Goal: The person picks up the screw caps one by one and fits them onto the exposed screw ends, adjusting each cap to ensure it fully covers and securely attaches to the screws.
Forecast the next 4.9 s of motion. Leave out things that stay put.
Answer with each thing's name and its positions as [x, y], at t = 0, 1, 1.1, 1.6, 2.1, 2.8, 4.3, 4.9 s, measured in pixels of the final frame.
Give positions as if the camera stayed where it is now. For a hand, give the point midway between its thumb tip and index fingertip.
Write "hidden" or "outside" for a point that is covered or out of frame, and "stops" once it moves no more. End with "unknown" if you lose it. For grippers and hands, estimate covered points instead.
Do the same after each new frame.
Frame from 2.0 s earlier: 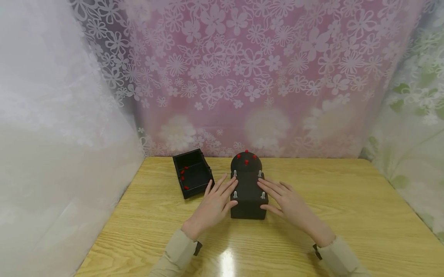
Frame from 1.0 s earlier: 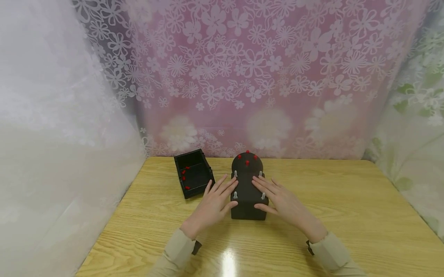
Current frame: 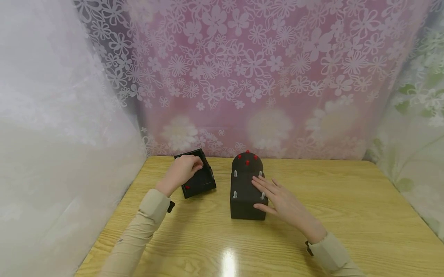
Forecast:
red screw cap: [187, 188] hidden hidden hidden hidden [205, 174] [233, 167] [235, 170]
left hand: [208, 168] [197, 181] [198, 180] [200, 179] [208, 175] [215, 171] [239, 163] [242, 167]

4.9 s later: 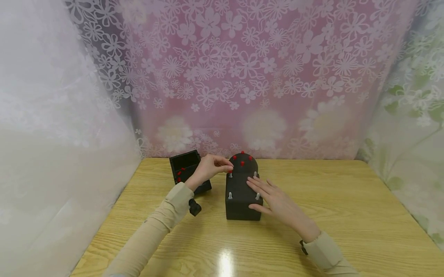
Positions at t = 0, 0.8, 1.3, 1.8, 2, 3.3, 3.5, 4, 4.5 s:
left hand: [237, 167] [238, 170] [238, 172] [234, 163] [228, 161] [194, 164] [191, 165] stops

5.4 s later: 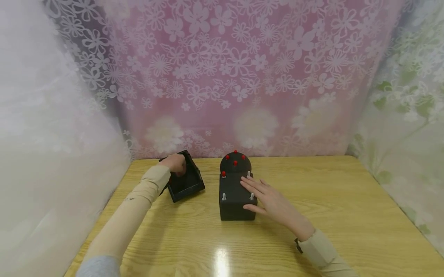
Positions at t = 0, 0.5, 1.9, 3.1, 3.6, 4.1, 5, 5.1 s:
red screw cap: hidden [188, 173] [209, 170] [234, 166] [246, 168] [248, 172] stops
left hand: [188, 172] [195, 172] [214, 167] [241, 160] [252, 165] [254, 169] [254, 167] [252, 163]

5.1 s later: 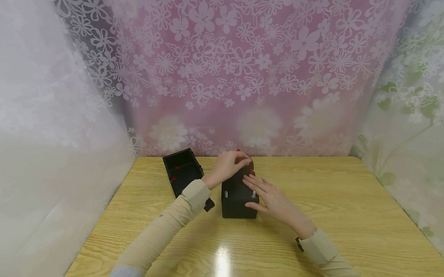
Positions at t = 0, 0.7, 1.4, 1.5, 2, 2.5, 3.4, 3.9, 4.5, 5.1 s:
red screw cap: [177, 168] [177, 168] hidden hidden hidden hidden hidden hidden [189, 172] [191, 174]
left hand: [255, 162] [230, 153] [196, 149] [194, 150] [188, 160] [189, 166] [189, 168] [189, 170] [196, 170] [198, 173]

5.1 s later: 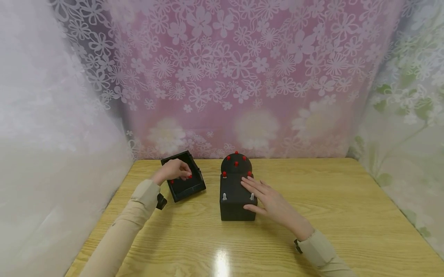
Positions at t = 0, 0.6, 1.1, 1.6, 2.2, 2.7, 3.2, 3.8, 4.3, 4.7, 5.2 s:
red screw cap: [189, 176] [196, 178] [207, 183] [214, 186] [221, 193] [223, 193] stops
left hand: [196, 175] [202, 176] [212, 181] [218, 185] [226, 190] [229, 190] [232, 191] [231, 189] [220, 181] [205, 168] [193, 158]

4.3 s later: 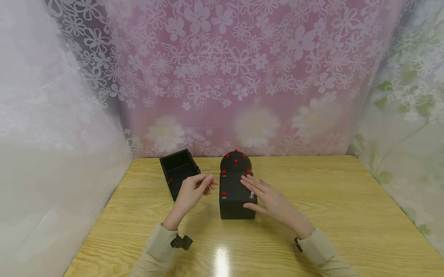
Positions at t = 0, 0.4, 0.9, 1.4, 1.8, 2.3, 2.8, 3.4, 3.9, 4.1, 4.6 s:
red screw cap: [171, 180] [171, 180] [171, 180] hidden hidden hidden hidden hidden [186, 175] [187, 175] [190, 176]
left hand: [219, 180] [204, 166] [192, 157] [190, 166] [184, 169] [185, 171] [185, 172] [187, 171] [192, 175] [194, 174] [196, 174]

